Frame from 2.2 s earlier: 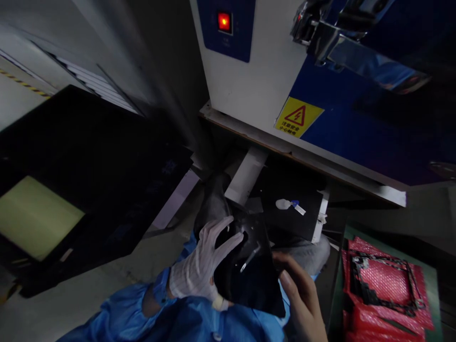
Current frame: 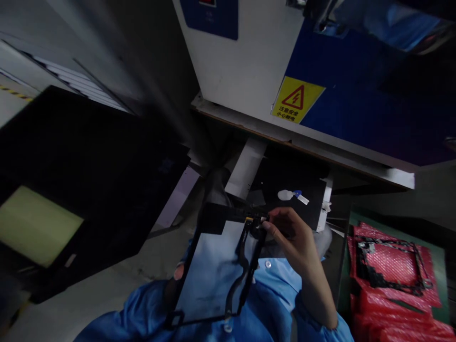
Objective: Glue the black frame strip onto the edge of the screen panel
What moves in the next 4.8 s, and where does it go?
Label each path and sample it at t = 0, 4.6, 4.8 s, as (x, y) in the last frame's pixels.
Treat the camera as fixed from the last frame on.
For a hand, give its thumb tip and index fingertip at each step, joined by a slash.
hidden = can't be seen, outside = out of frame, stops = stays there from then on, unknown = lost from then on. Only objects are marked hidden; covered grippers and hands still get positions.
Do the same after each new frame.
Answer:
black screen panel with frame strip: (217, 269) hidden (220, 225)
right hand: (261, 220)/(268, 217) (248, 242)/(253, 240) (224, 265)/(225, 247)

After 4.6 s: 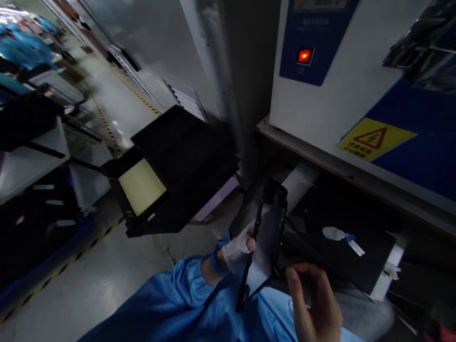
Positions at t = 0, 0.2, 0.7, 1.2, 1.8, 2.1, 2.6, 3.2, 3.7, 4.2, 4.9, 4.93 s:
black screen panel with frame strip: hidden (262, 238) (261, 246) (261, 249) (265, 261) (259, 262) (261, 266) (265, 264) (258, 263) (265, 259) (272, 269) (272, 269)
right hand: (284, 267)/(287, 269) (261, 277)/(262, 261) (261, 277)/(256, 272) (262, 280)/(258, 281) (292, 279)/(289, 282) (285, 274)/(281, 281) (283, 270)/(277, 274) (288, 270)/(279, 265) (251, 293)/(267, 237) (241, 291)/(278, 239) (240, 291)/(294, 254) (240, 291)/(294, 254)

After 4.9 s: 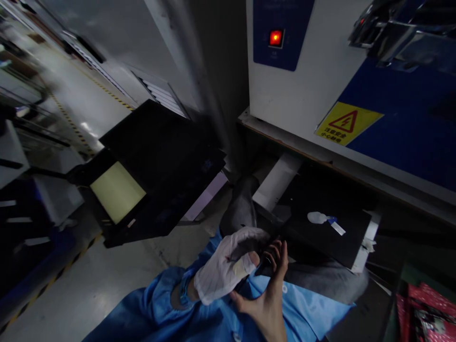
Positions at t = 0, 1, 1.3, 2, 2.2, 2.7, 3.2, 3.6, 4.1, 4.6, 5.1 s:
black screen panel with frame strip: (261, 258) (261, 261) (258, 267) (251, 282) (255, 265) stops
small white squeeze bottle: (318, 218) (318, 218) (318, 218) (323, 249) (323, 287) (299, 313) (296, 304) (300, 311) (308, 319) (315, 323) (341, 330)
left hand: (258, 248)/(256, 236) (242, 255)/(251, 261) unknown
right hand: (231, 284)/(283, 241) (288, 264)/(313, 248) (301, 220)/(324, 215) (316, 249)/(321, 240) (314, 286)/(316, 280) (298, 316)/(292, 301) (287, 304)/(290, 293) (283, 306)/(299, 297) (292, 304)/(300, 309) (298, 307)/(306, 308) (334, 315)/(335, 324)

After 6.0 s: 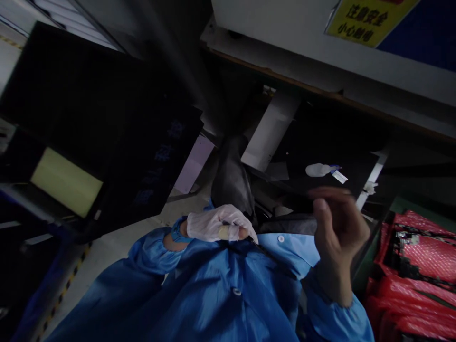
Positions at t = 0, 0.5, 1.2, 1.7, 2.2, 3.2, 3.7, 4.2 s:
black screen panel with frame strip: (256, 251) (262, 256) (256, 256) (253, 253) (255, 251) (251, 248) (248, 243) (250, 236)
left hand: (248, 235)/(250, 249) (266, 244)/(236, 236) (261, 243)/(237, 237) (264, 235)/(235, 232) (267, 235)/(234, 227) (264, 230)/(235, 229) (259, 220)/(228, 221) (238, 210)/(236, 219)
right hand: (314, 193)/(310, 193) (265, 248)/(259, 252) (264, 247)/(250, 251) (262, 245)/(250, 248) (266, 240)/(254, 240) (267, 238)/(256, 240) (263, 240)/(252, 232) (308, 178)/(340, 174)

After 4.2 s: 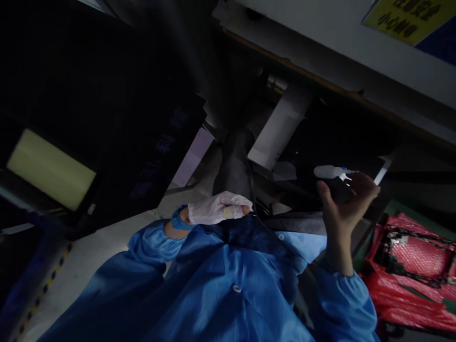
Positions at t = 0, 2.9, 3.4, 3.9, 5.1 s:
black screen panel with frame strip: (260, 237) (264, 238) (263, 237) (251, 228) (245, 254)
small white squeeze bottle: (328, 172) hidden hidden hidden (333, 164)
left hand: (251, 211)/(243, 218) (236, 220)/(247, 233) (236, 217)/(246, 229) (237, 210)/(246, 222) unknown

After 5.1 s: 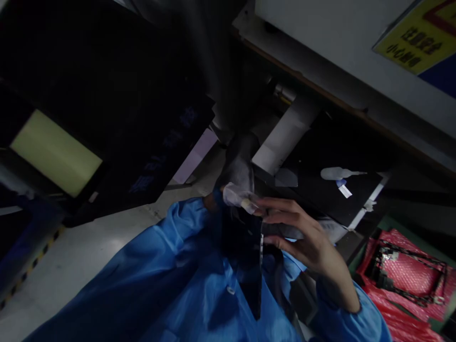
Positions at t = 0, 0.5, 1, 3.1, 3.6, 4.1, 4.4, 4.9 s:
black screen panel with frame strip: (246, 255) (236, 268) (241, 230) (307, 309) (315, 311) (317, 311) (321, 310) (316, 308)
right hand: (265, 235)/(262, 220) (255, 257)/(252, 251) (271, 230)/(281, 226) outside outside (321, 324)/(338, 341) (323, 317)/(335, 336) (314, 311)/(332, 330)

